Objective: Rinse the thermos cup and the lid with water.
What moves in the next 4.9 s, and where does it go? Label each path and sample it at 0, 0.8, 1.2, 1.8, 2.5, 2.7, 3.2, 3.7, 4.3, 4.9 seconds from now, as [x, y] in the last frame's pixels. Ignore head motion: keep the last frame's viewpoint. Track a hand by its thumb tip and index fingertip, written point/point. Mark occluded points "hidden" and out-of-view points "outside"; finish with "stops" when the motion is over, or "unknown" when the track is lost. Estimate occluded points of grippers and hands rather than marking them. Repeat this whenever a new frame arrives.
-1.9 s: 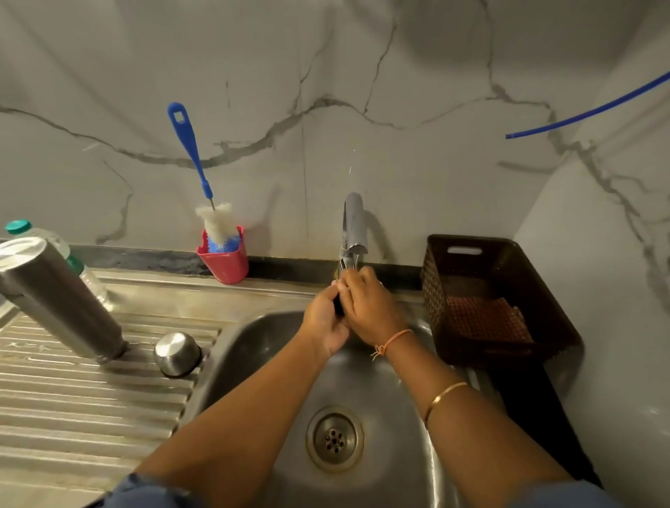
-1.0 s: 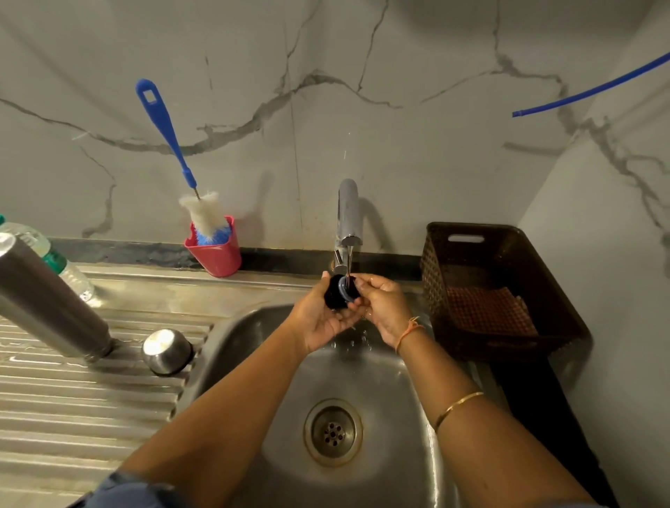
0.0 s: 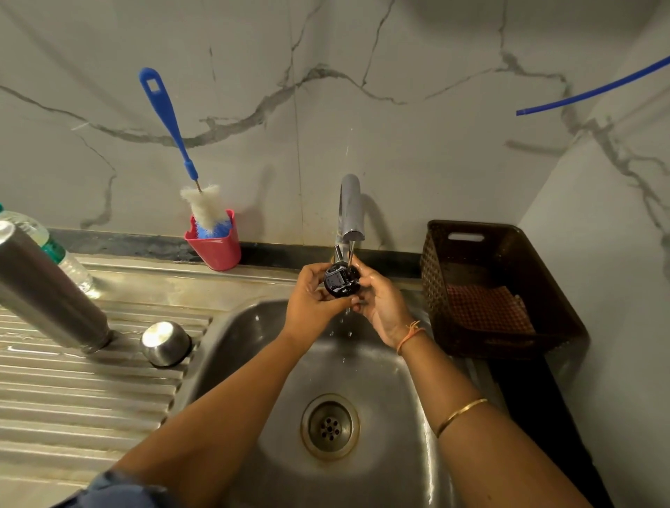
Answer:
black thermos stopper lid: [341, 280] [343, 280] [342, 286] [345, 280] [349, 279] [345, 288] [364, 293] [339, 294] [344, 285] [348, 292]
left hand: [354, 302]/[333, 269] [350, 297]/[341, 264] [351, 302]/[343, 271] [356, 296]/[345, 261] [358, 288]/[348, 255] [341, 275]/[346, 255] [359, 273]/[375, 273] [330, 271]/[343, 285] [333, 271]/[364, 298] [342, 284]/[349, 276]
right hand: [359, 279]/[347, 253] [333, 276]/[346, 261] [339, 275]/[350, 280] [342, 276]/[345, 264] [345, 264]/[343, 254] [341, 265]/[330, 261] [362, 262]/[356, 275] [344, 259]/[345, 289] [352, 262]/[342, 271] [332, 309]/[338, 273]

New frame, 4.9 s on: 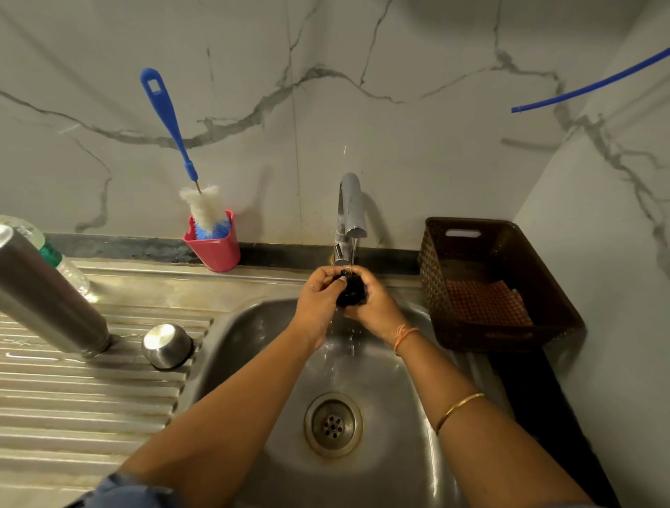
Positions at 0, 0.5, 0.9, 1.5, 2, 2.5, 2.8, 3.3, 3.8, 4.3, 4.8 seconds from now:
black thermos stopper lid: [350, 289] [346, 284] [351, 286] [349, 304] [345, 304] [343, 289] [337, 294] [342, 300] [356, 320] [330, 308] [268, 349]
left hand: [343, 281]/[351, 273] [346, 306]/[339, 265] [354, 302]/[346, 264] [350, 322]/[344, 286] [349, 322]/[342, 288] [350, 312]/[342, 278] [347, 314]/[340, 285] [345, 321]/[337, 284] [313, 358]/[300, 315] [261, 382]/[256, 355] [171, 403]/[172, 385]
right hand: [334, 307]/[340, 271] [338, 303]/[337, 261] [351, 265]/[340, 265] [342, 283]/[335, 287] [342, 284]/[346, 291] [351, 297]/[347, 276] [347, 300]/[342, 290] [320, 311]/[346, 281] [342, 329]/[362, 289] [325, 318]/[337, 289] [262, 355]/[270, 332]

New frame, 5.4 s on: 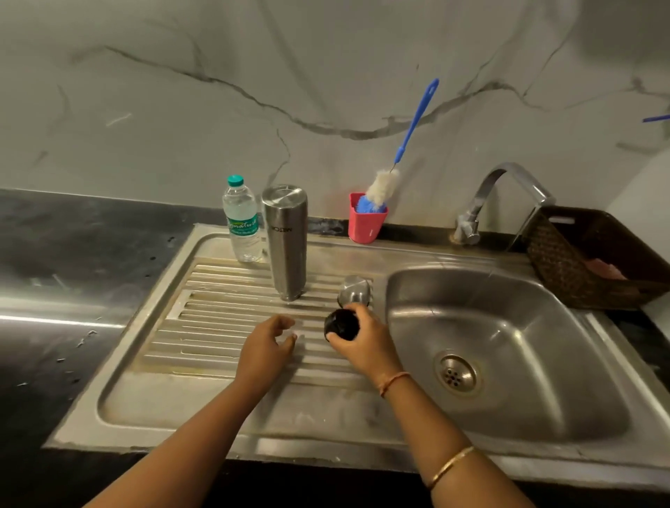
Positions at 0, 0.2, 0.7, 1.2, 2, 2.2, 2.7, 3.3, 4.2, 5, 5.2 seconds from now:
black thermos stopper lid: [341, 325] [314, 319] stops
small steel thermos cup: [355, 292] [355, 292] [355, 292] [355, 294] [481, 274] [497, 260] [493, 250] [477, 247] [486, 250] stops
left hand: [293, 333]/[291, 322] [283, 339]/[282, 324] [286, 338]/[279, 318] [300, 358]/[295, 347] [458, 300]/[452, 290] [487, 262]/[483, 263] [495, 249]/[509, 251] [478, 250]/[490, 250] [491, 238]/[495, 250] stops
right hand: [326, 333]/[340, 308] [301, 327]/[314, 303] [290, 333]/[312, 298] [344, 295]/[365, 275] [484, 266]/[488, 258] [502, 252]/[502, 240] [515, 222]/[503, 243] [485, 243]/[485, 222] [520, 222]/[498, 239] [495, 241]/[498, 259] [497, 247]/[496, 261]

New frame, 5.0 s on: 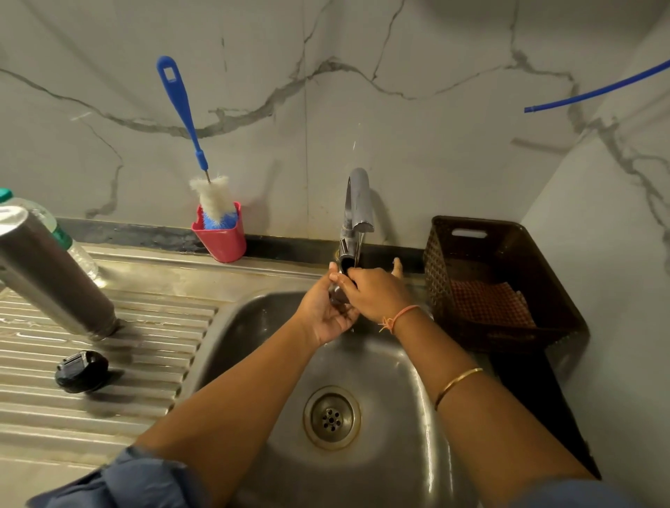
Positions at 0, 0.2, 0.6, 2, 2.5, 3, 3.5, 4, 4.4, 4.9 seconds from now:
small steel thermos cup: [343, 281] [342, 280] [345, 291] [343, 287] [346, 286] [346, 281] [337, 319] [332, 310] [310, 310] [297, 399]
left hand: [340, 264]/[358, 281] [337, 263]/[355, 276] [344, 270]/[360, 284] [350, 271]/[370, 294] [371, 302]/[342, 275] [363, 297]/[340, 268] [337, 300]/[341, 313] [285, 340]/[283, 359] [265, 381]/[260, 391] [217, 406]/[214, 406]
right hand: [336, 269]/[346, 291] [334, 278]/[334, 295] [338, 266]/[330, 282] [350, 271]/[347, 267] [358, 240]/[354, 238] [345, 236]/[348, 243] [336, 297]/[332, 298] [314, 317]/[326, 295] [294, 318]/[300, 289] [264, 411]/[282, 382]

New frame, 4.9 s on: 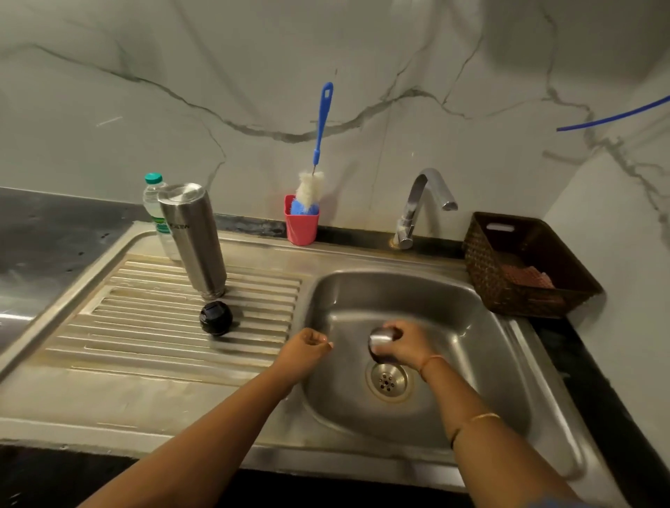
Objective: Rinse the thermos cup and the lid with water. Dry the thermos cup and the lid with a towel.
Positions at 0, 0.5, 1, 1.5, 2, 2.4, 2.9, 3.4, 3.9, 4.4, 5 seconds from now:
small steel thermos cup: [384, 344] [368, 346] [248, 341] [266, 301] [267, 292] stops
red checkered towel: [528, 277] [528, 277] [528, 277] [528, 277] [528, 277] [528, 277] [528, 277] [528, 277] [528, 277] [503, 270] [525, 254]
left hand: [331, 342]/[327, 343] [257, 360]/[254, 359] [153, 361]/[156, 354] [150, 357]/[155, 348] [159, 347]/[162, 336] [162, 347]/[165, 335] [195, 359]/[200, 342] [295, 361]/[304, 334] [451, 303]/[447, 284] [505, 259]/[503, 266] [504, 267]/[501, 261]
right hand: [366, 347]/[374, 329] [351, 349]/[382, 336] [219, 349]/[248, 327] [243, 311]/[269, 291] [245, 299]/[267, 282] [251, 310]/[273, 283] [265, 332]/[266, 330] [330, 348]/[336, 331] [504, 277]/[492, 274] [497, 257]/[509, 269] [525, 247]/[531, 251]

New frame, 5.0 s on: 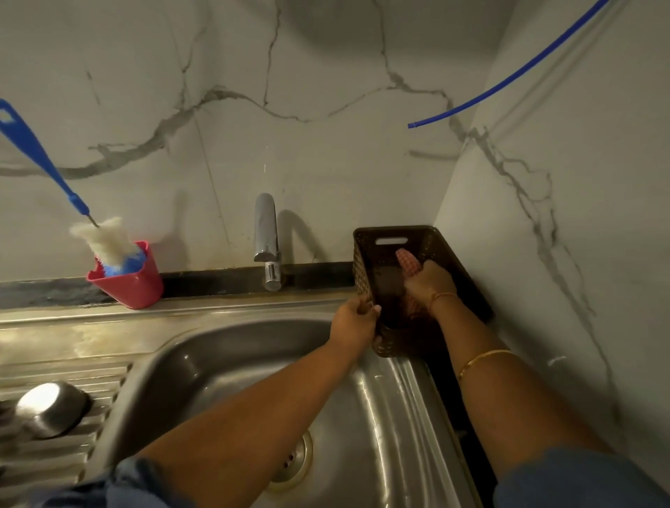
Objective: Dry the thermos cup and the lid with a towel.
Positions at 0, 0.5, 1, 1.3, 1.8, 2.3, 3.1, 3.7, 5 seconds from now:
red checkered towel: [411, 277] [405, 297] [219, 422] [121, 468] [78, 478] [100, 472] [78, 450] [161, 455] [203, 403]
tall steel thermos bottle: outside outside outside outside outside outside outside outside [98, 340]
left hand: [377, 307]/[377, 297] [329, 341]/[331, 320] [143, 467]/[150, 438] outside outside outside outside outside [123, 348]/[135, 344]
right hand: [404, 273]/[416, 272] [418, 288]/[413, 286] [195, 412]/[207, 414] [74, 472]/[93, 476] [0, 495]/[24, 494] [23, 490]/[40, 495] [24, 459]/[38, 464] [138, 458]/[151, 449] [152, 429]/[190, 376]

